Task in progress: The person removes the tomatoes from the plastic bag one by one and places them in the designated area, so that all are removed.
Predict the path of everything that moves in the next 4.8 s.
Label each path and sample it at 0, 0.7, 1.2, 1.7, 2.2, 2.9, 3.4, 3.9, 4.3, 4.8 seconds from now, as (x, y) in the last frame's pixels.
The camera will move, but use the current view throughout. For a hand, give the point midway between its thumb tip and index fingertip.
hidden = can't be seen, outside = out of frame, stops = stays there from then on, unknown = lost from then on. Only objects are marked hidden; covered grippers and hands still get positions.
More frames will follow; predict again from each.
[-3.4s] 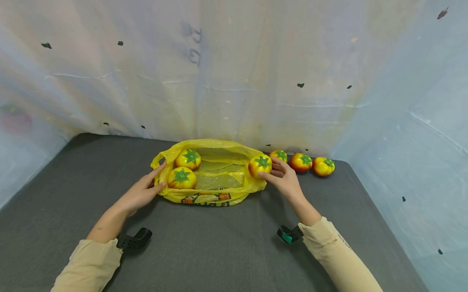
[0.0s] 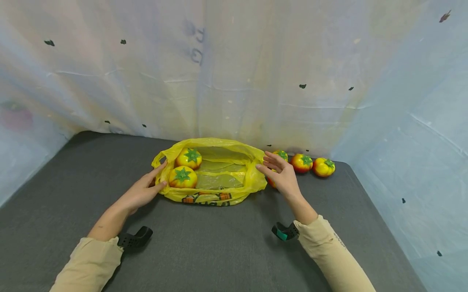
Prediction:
yellow-red toy tomato: (183, 178) (183, 178) (183, 178) (183, 178) (183, 178) (183, 178) (183, 178) (183, 178) (185, 178) (194, 177)
right hand: (258, 159) (235, 166) (224, 169) (214, 171) (204, 172) (186, 176) (184, 177) (184, 177) (187, 177) (197, 175)

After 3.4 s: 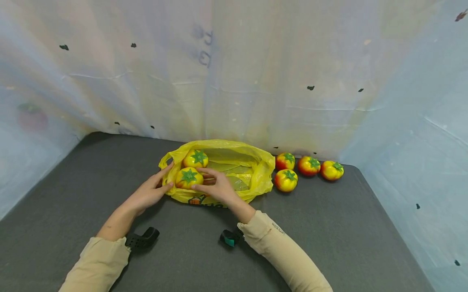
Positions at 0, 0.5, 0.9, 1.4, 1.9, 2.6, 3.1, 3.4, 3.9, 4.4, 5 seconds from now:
yellow-red toy tomato: (189, 179) (189, 179) (192, 179) (200, 178) (209, 174) (224, 172) (233, 172) (240, 171) (250, 170) (260, 170) (275, 168)
right hand: (190, 178) (190, 178) (193, 178) (203, 176) (214, 173) (228, 172) (238, 172) (246, 171) (255, 170) (266, 170) (281, 168)

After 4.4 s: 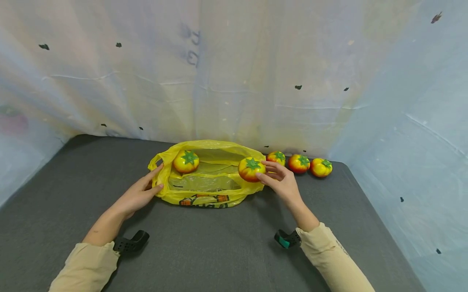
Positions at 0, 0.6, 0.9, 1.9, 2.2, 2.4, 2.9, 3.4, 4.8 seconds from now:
yellow-red toy tomato: (252, 170) (266, 167) (276, 165) (296, 167) (299, 168) (300, 170) (301, 177) (300, 180) (299, 183)
right hand: (257, 169) (272, 166) (282, 164) (301, 166) (305, 169) (307, 171) (306, 177) (306, 180) (312, 167)

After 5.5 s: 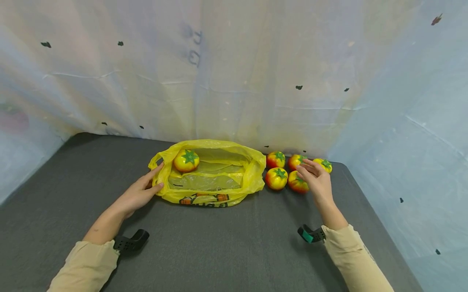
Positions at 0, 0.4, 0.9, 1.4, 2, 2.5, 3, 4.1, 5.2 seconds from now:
right hand: (297, 163) (286, 164) (273, 167) (259, 167) (243, 166) (231, 166) (221, 166) (201, 163) (183, 159)

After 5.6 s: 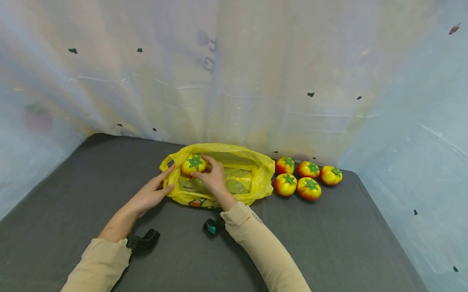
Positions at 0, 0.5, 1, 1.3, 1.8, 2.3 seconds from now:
yellow-red toy tomato: (194, 165) (192, 166) (196, 168) (201, 169) (208, 171) (218, 171)
right hand: (192, 164) (192, 164) (197, 166) (201, 168) (209, 172) (219, 171)

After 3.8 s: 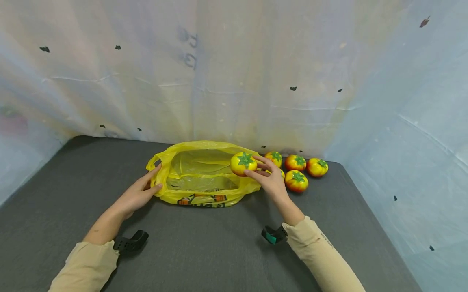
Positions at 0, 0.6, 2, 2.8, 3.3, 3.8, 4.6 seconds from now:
yellow-red toy tomato: (244, 164) (259, 163) (295, 164) (308, 166) (316, 169) (318, 174) (320, 183)
right hand: (246, 164) (262, 163) (300, 164) (313, 166) (321, 169) (323, 175) (325, 184)

